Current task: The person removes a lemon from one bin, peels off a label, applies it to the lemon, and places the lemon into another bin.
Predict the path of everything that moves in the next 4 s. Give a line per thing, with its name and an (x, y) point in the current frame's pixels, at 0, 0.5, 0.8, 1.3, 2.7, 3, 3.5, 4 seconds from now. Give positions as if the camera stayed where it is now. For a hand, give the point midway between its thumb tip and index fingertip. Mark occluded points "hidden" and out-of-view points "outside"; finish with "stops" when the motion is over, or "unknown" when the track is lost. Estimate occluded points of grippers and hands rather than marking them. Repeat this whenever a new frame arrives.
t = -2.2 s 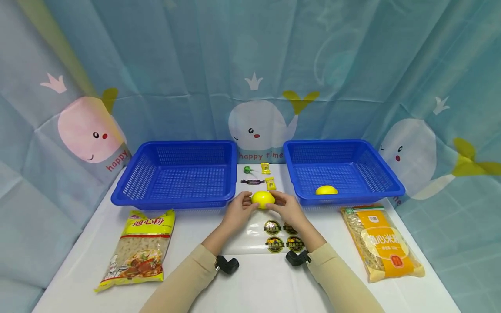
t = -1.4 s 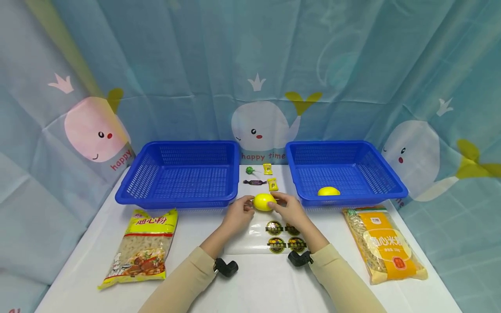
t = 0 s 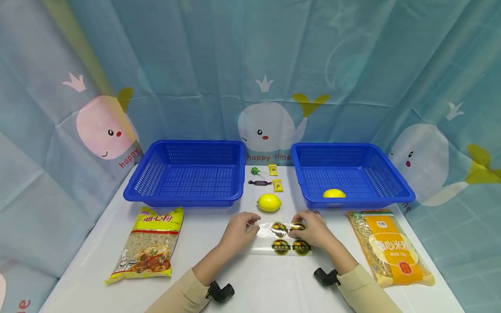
yellow lemon: (269, 203) (269, 203) (269, 203) (269, 203) (269, 203) (269, 203) (271, 202) (272, 217)
round black and gold label: (279, 230) (274, 230) (272, 230) (272, 230) (257, 223) stops
left hand: (254, 225) (268, 226) (269, 226) (265, 226) (253, 221) (252, 221) (253, 220) (257, 218)
right hand: (287, 231) (282, 232) (281, 232) (281, 227) (277, 211) (266, 202) (264, 201) (266, 211)

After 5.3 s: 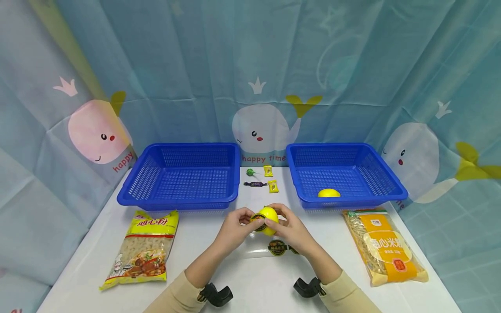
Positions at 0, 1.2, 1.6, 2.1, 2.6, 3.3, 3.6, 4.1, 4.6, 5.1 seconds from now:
round black and gold label: (259, 223) (262, 219) (263, 217) (265, 217) (266, 219) (266, 221) (266, 219) (267, 215) (266, 214) (262, 213)
right hand: (261, 216) (264, 214) (263, 214) (263, 212) (262, 214) (264, 215) (266, 212) (269, 210) (281, 208) (354, 180)

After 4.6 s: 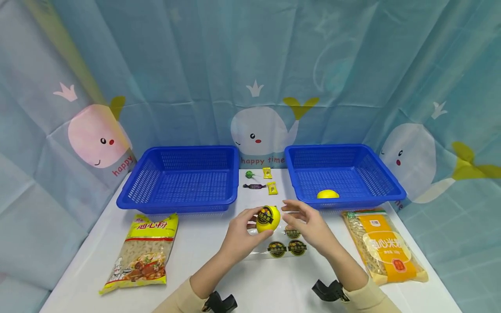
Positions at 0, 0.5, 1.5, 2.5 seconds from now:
yellow lemon: (268, 219) (264, 218) (270, 216) (310, 186)
round black and gold label: (265, 216) (262, 215) (267, 212) (314, 182)
left hand: (264, 221) (260, 221) (266, 216) (307, 185)
right hand: (280, 209) (353, 181) (389, 185) (389, 185)

